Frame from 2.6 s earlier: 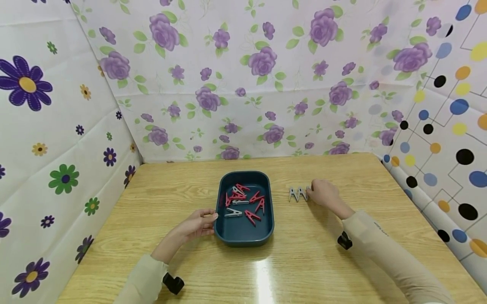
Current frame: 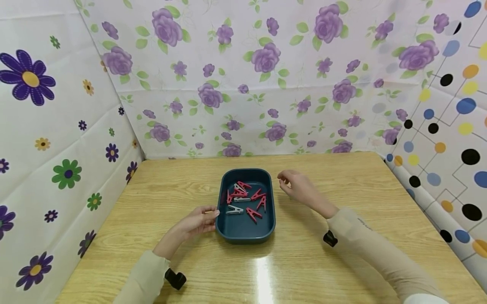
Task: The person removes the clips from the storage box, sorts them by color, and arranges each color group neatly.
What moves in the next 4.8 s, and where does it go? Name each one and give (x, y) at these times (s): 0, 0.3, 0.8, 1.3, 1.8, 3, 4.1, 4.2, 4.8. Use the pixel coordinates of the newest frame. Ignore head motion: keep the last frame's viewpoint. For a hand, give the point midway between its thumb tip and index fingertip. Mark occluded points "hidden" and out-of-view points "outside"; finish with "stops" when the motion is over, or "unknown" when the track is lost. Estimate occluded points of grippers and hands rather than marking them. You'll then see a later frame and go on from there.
gray clothespin: (242, 199) (242, 199) (242, 199) (242, 199) (242, 199) (245, 198) (254, 187) (256, 186) (263, 182)
right hand: (275, 179) (268, 181) (257, 187) (250, 191) (246, 193) (248, 194) (256, 187) (258, 186) (264, 183)

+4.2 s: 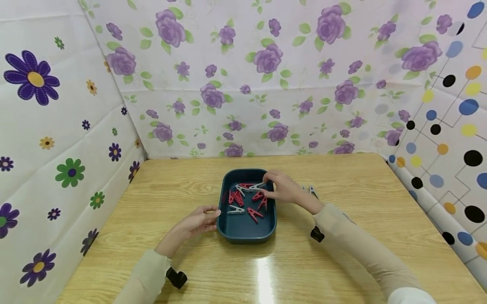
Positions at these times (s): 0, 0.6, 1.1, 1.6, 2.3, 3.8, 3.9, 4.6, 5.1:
gray clothespin: (257, 187) (264, 183) (268, 180) (280, 180) (294, 184) (320, 189) stops
right hand: (259, 186) (266, 183) (271, 179) (281, 184) (293, 188) (316, 192) (317, 192) (322, 192) (322, 191)

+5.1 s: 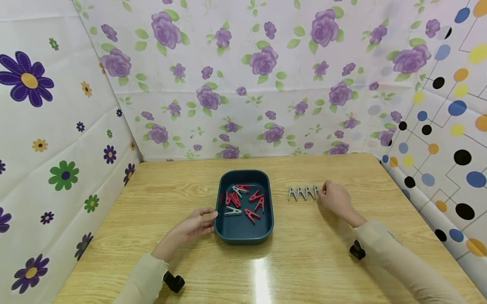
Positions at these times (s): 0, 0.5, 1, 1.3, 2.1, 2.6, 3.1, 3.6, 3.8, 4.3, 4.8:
right hand: (318, 191) (309, 187) (300, 184) (294, 184) (285, 183) (278, 183) (269, 181) (262, 182) (258, 182) (251, 184) (247, 187)

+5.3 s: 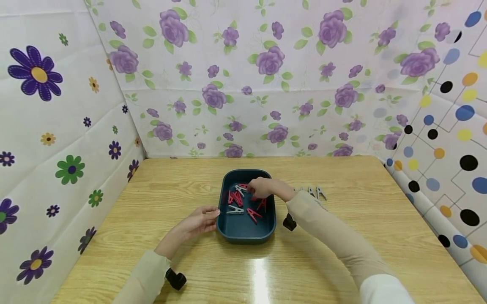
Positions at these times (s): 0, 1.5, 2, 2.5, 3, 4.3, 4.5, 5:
gray clothespin: (240, 189) (244, 192) (245, 192) (246, 191) (245, 180) (264, 175) (266, 175) (275, 175)
right hand: (246, 193) (244, 194) (246, 197) (248, 195) (245, 183) (262, 177) (265, 178) (273, 178)

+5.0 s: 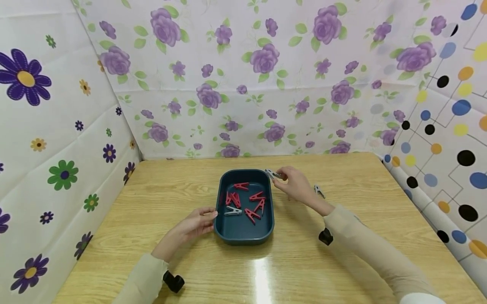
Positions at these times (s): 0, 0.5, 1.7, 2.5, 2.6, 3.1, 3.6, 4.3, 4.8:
gray clothespin: (272, 175) (277, 178) (309, 184) (326, 187) (327, 188) stops
right hand: (270, 178) (276, 180) (304, 187) (323, 192) (324, 193) (325, 196) (330, 193) (316, 186) (304, 184)

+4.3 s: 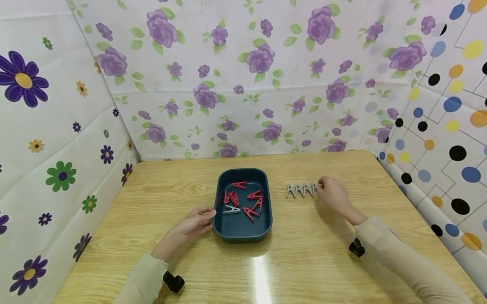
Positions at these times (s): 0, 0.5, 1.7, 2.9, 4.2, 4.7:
gray clothespin: (231, 209) (231, 209) (231, 209) (231, 209) (229, 218) (236, 220)
right hand: (313, 184) (301, 182) (267, 187) (241, 203) (224, 213) (230, 214)

